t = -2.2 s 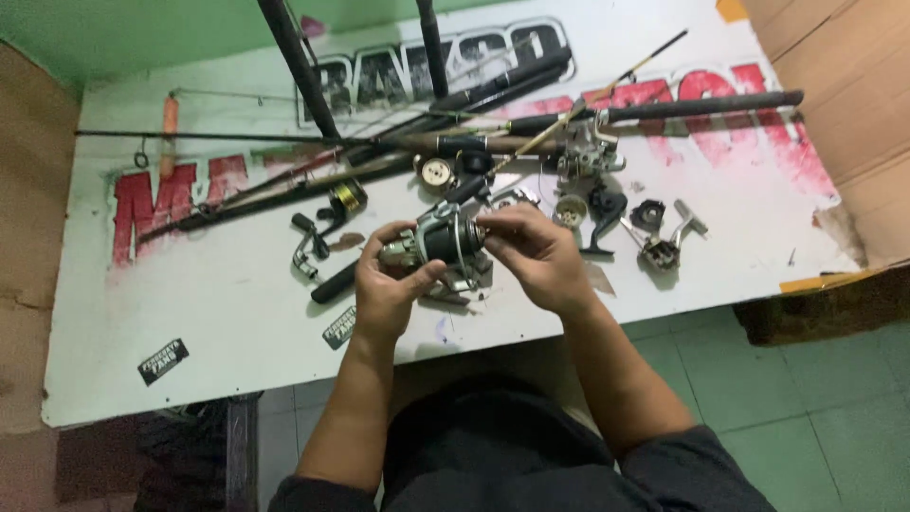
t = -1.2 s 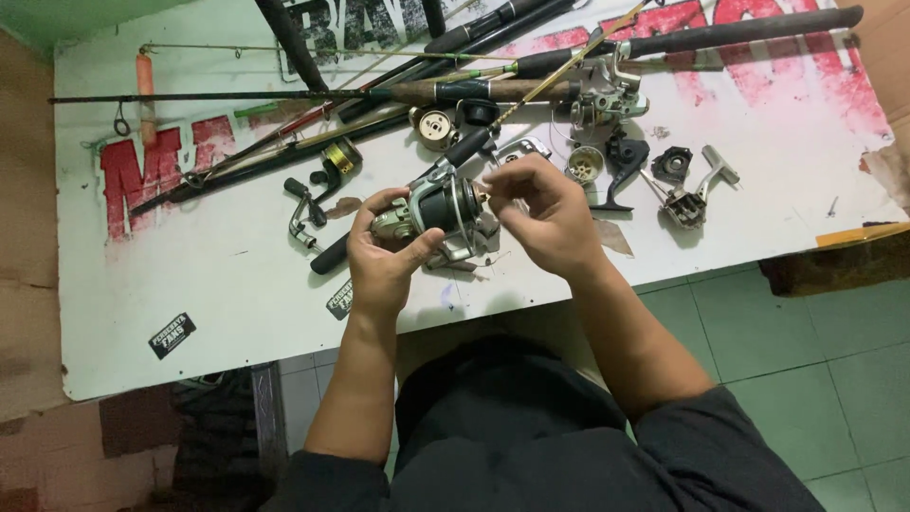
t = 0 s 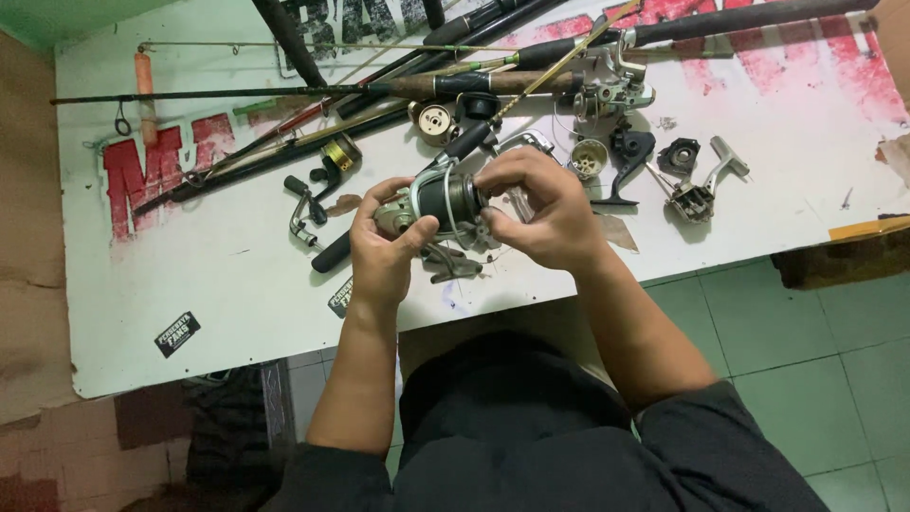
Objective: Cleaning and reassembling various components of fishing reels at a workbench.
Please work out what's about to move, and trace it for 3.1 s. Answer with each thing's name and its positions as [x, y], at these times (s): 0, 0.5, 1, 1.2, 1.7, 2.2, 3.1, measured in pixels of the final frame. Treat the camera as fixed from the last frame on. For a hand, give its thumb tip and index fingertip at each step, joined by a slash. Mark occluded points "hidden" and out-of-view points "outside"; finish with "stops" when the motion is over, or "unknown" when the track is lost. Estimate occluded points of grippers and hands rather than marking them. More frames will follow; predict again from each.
silver spinning reel with dark spool: [431, 205] [425, 201] [423, 202] [423, 201] [423, 181] [464, 188] [472, 208]
small round drag knob: [476, 196] [472, 190] [470, 188] [473, 186] [523, 147] [510, 166] [488, 170]
left hand: [438, 221]/[409, 181] [430, 217]/[400, 181] [429, 218]/[397, 181] [431, 217]/[399, 180] [443, 192]/[401, 162] [477, 192]/[447, 170] [481, 174]/[470, 158]
right hand: [478, 213]/[476, 179] [480, 207]/[469, 172] [480, 196]/[473, 174] [470, 211]/[468, 156] [511, 164]/[521, 121] [504, 177]/[506, 150] [498, 163]/[503, 143]

